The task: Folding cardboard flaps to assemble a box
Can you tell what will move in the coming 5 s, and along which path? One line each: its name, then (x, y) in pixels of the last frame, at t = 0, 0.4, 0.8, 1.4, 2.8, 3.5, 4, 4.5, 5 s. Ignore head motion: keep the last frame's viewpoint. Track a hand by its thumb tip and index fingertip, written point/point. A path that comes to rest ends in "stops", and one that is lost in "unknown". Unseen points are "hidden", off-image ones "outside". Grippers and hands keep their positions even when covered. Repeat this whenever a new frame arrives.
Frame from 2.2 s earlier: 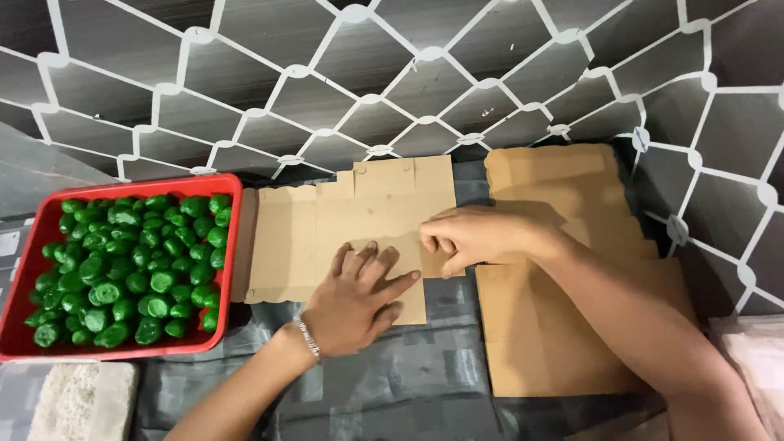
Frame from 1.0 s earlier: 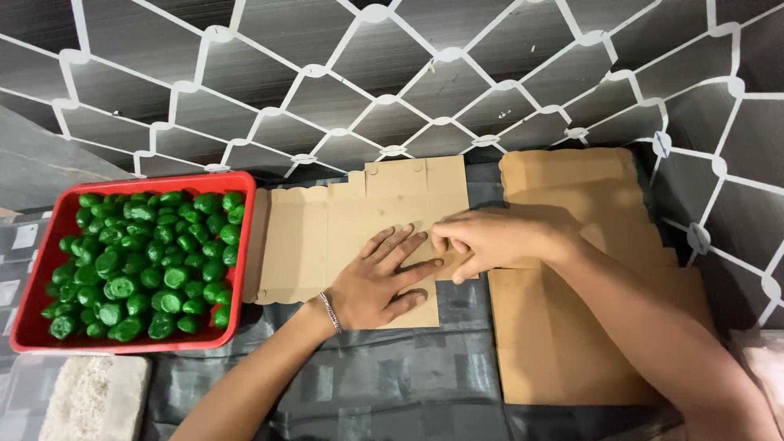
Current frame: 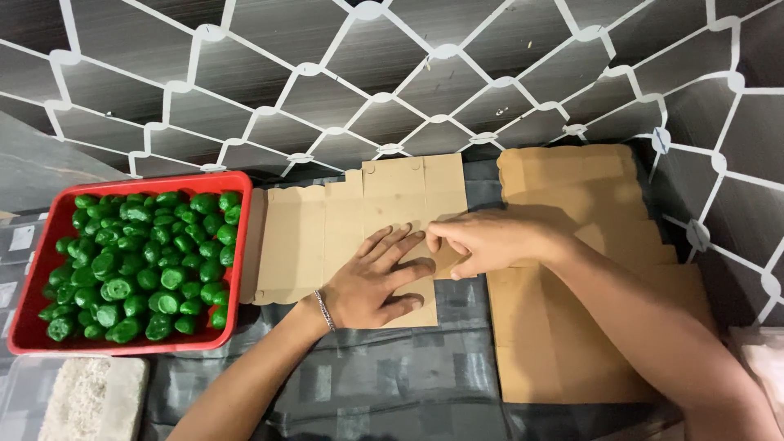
right hand: (457, 281)/(438, 249) (446, 280)/(436, 248) (444, 283)/(445, 250) (454, 283)/(449, 256) (474, 277)/(448, 253) (475, 274)/(438, 248) (442, 276)/(437, 241) (461, 277)/(441, 245) (464, 283)/(441, 248)

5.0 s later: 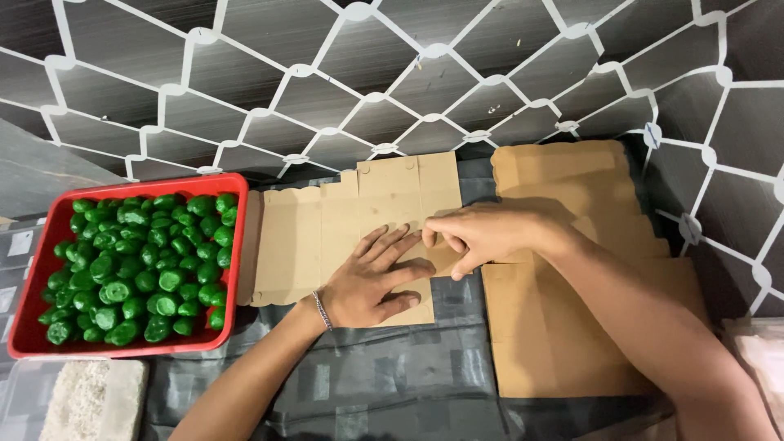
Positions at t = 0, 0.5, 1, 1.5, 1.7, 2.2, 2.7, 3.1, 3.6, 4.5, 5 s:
left hand: (418, 302)/(431, 272) (421, 304)/(416, 267) (422, 302)/(424, 267) (418, 300)/(435, 273) (419, 301)/(435, 276) (420, 304)/(425, 270) (420, 305)/(420, 268) (421, 304)/(426, 271) (421, 303)/(423, 266) (419, 303)/(432, 275) (420, 303)/(430, 274)
right hand: (460, 281)/(436, 246) (446, 280)/(429, 242) (441, 278)/(429, 240) (467, 280)/(432, 243) (445, 278)/(430, 242) (439, 281)/(432, 241) (441, 281)/(433, 245) (445, 282)/(434, 246) (436, 279)/(430, 244) (473, 277)/(439, 248) (464, 276)/(439, 249)

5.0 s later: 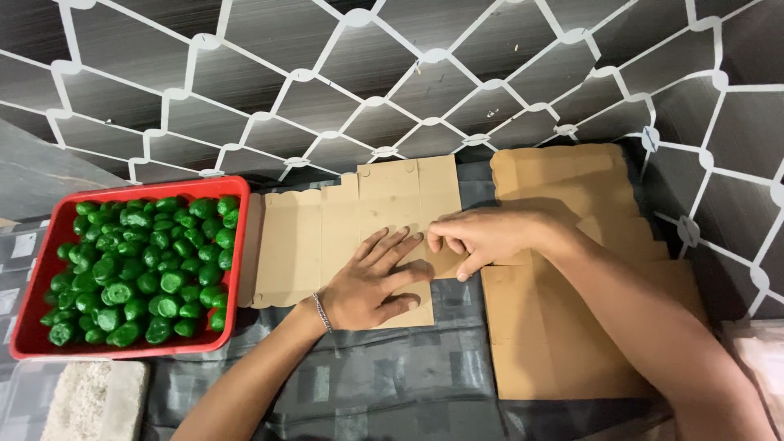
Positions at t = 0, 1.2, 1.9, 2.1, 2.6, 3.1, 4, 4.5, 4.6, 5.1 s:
right hand: (463, 278)/(437, 251) (453, 280)/(438, 250) (432, 282)/(432, 245) (456, 284)/(439, 250) (449, 284)/(432, 248) (440, 283)/(429, 243) (429, 284)/(433, 245) (455, 282)/(445, 252) stops

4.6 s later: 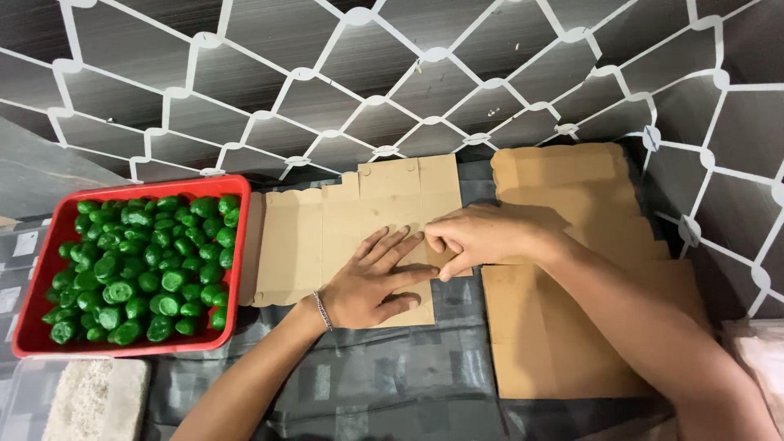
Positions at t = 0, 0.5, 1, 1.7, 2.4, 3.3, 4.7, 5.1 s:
light tan cardboard box blank: (358, 239) (358, 240) (357, 239) (357, 239) (357, 240) (356, 244) (314, 184) (335, 176)
left hand: (417, 303)/(434, 273) (418, 306)/(430, 278) (418, 304)/(430, 276) (419, 307)/(412, 264) (417, 305)/(441, 296) (423, 308)/(436, 288) (211, 173)/(197, 146) (220, 180)/(207, 160)
right hand: (449, 286)/(444, 253) (449, 281)/(439, 252) (443, 282)/(440, 245) (442, 261)/(418, 208) (456, 206)/(459, 184) (444, 193)/(443, 187) (489, 311)/(414, 243) (424, 253)/(425, 255)

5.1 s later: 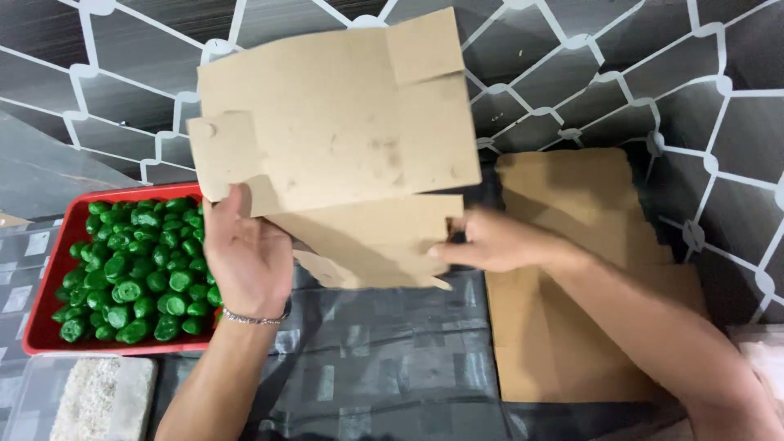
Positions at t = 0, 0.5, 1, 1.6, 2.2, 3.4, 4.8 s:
light tan cardboard box blank: (341, 178) (451, 247) (432, 238) (407, 238) (414, 240) stops
left hand: (229, 180)/(217, 161) (281, 191)/(277, 172) (363, 285)/(367, 225) (342, 269)/(340, 227) (323, 351)/(333, 267) (322, 277)/(334, 233) (319, 294)/(341, 239)
right hand: (428, 255)/(429, 256) (525, 206)/(507, 191) (475, 189)/(470, 166) (433, 261)/(419, 223) (422, 277)/(406, 231) (353, 307)/(342, 292) (355, 316)/(339, 290)

